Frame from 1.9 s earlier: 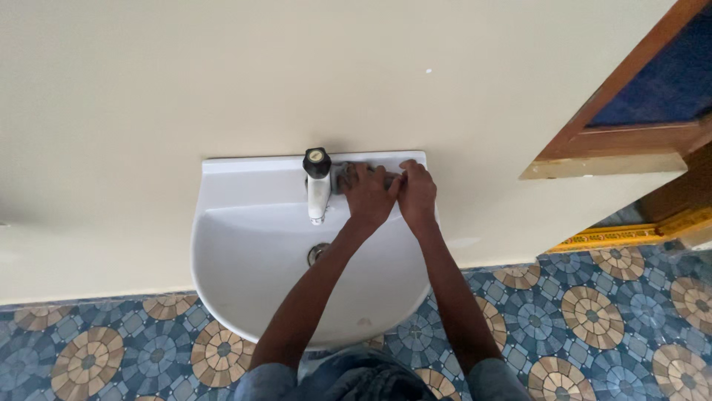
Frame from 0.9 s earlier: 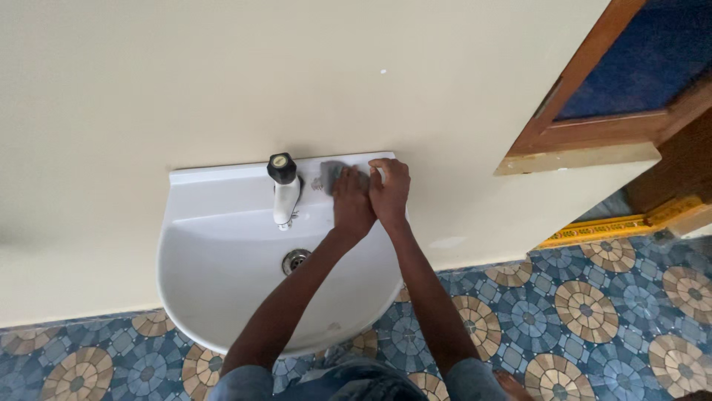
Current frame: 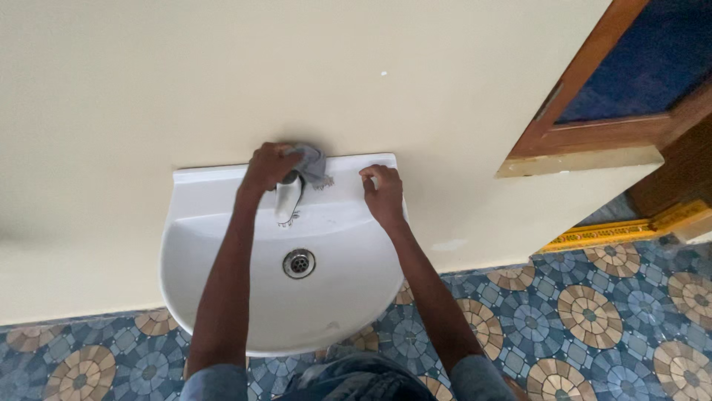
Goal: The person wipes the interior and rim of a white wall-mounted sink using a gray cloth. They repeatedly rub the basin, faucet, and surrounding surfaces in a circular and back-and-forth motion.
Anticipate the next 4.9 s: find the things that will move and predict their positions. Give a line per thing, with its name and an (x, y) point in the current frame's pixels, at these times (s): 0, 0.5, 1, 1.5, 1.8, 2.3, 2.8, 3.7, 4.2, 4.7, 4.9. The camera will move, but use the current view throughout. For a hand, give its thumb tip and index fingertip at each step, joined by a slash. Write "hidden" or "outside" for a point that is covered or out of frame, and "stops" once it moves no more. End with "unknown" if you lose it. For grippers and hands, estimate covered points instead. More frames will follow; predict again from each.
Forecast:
gray cloth: (307, 163) (312, 178) (271, 170) (236, 180) (224, 192) (156, 261) (192, 207) (206, 295) (338, 271) (362, 237) (351, 244)
left hand: (298, 158)/(295, 158) (303, 176)/(305, 168) (261, 175)/(264, 161) (260, 213)/(258, 178) (220, 205)/(226, 177) (148, 274)/(149, 240) (173, 214)/(161, 180) (229, 325)/(233, 312) (352, 297)/(368, 283) (349, 257)/(373, 236) (337, 255)/(359, 238)
right hand: (366, 179)/(363, 176) (365, 188)/(362, 184) (364, 187)/(360, 183) (359, 182)/(355, 178) (386, 179)/(388, 171) (384, 172)/(386, 166) (395, 190)/(400, 181) (328, 320)/(328, 313) (336, 315)/(341, 297) (342, 326)/(370, 304) (349, 324)/(367, 301)

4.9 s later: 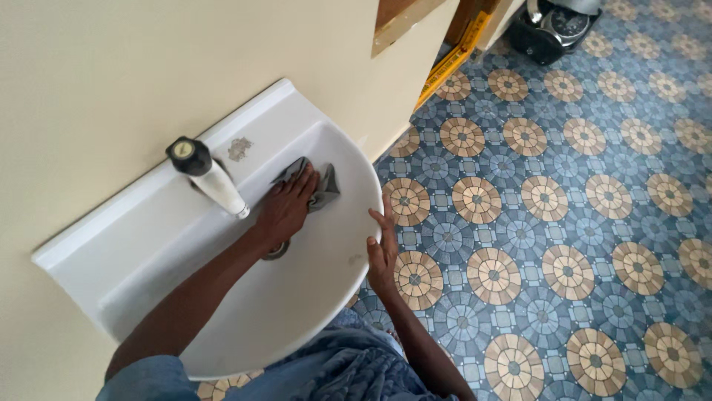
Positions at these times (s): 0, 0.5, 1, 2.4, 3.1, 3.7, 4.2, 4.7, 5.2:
gray cloth: (309, 184) (210, 266) (314, 285) (343, 250) (301, 105) (277, 110) (245, 137) (262, 124) (280, 174)
left hand: (303, 202)/(313, 173) (209, 283)/(212, 254) (324, 291)/(325, 285) (337, 276)/(354, 248) (309, 131)/(311, 103) (301, 134)/(290, 112) (264, 150)/(244, 134) (284, 141)/(270, 122) (290, 200)/(288, 176)
right hand: (370, 236)/(368, 209) (367, 239)/(388, 200) (363, 244)/(361, 222) (376, 243)/(389, 212) (364, 236)/(372, 199) (368, 241)/(357, 236) (376, 239)/(362, 233) stops

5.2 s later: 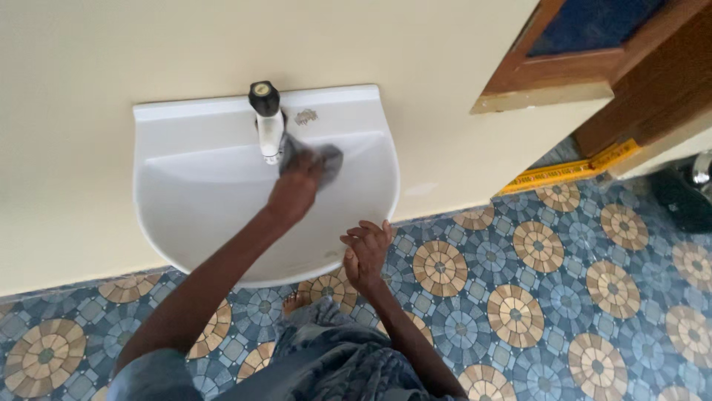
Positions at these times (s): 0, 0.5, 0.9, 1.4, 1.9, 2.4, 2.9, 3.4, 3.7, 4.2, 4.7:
gray cloth: (311, 159) (204, 132) (208, 135) (162, 160) (170, 230) (226, 278) (309, 266) (228, 249) (316, 233) (161, 192) (335, 197)
left hand: (307, 183)/(317, 165) (194, 144)/(181, 111) (227, 151)/(221, 133) (143, 172)/(139, 155) (147, 232)/(124, 217) (263, 293)/(250, 270) (303, 275)/(307, 266) (265, 257)/(262, 265) (339, 252)/(345, 226) (211, 228)/(209, 202) (351, 234)/(363, 210)
right hand: (352, 247)/(344, 240) (350, 250)/(342, 244) (355, 251)/(347, 243) (352, 252)/(344, 244) (346, 248)/(340, 247) (344, 249)/(341, 248) (341, 252)/(343, 251) (344, 254)/(341, 247) (344, 254)/(343, 245) stops

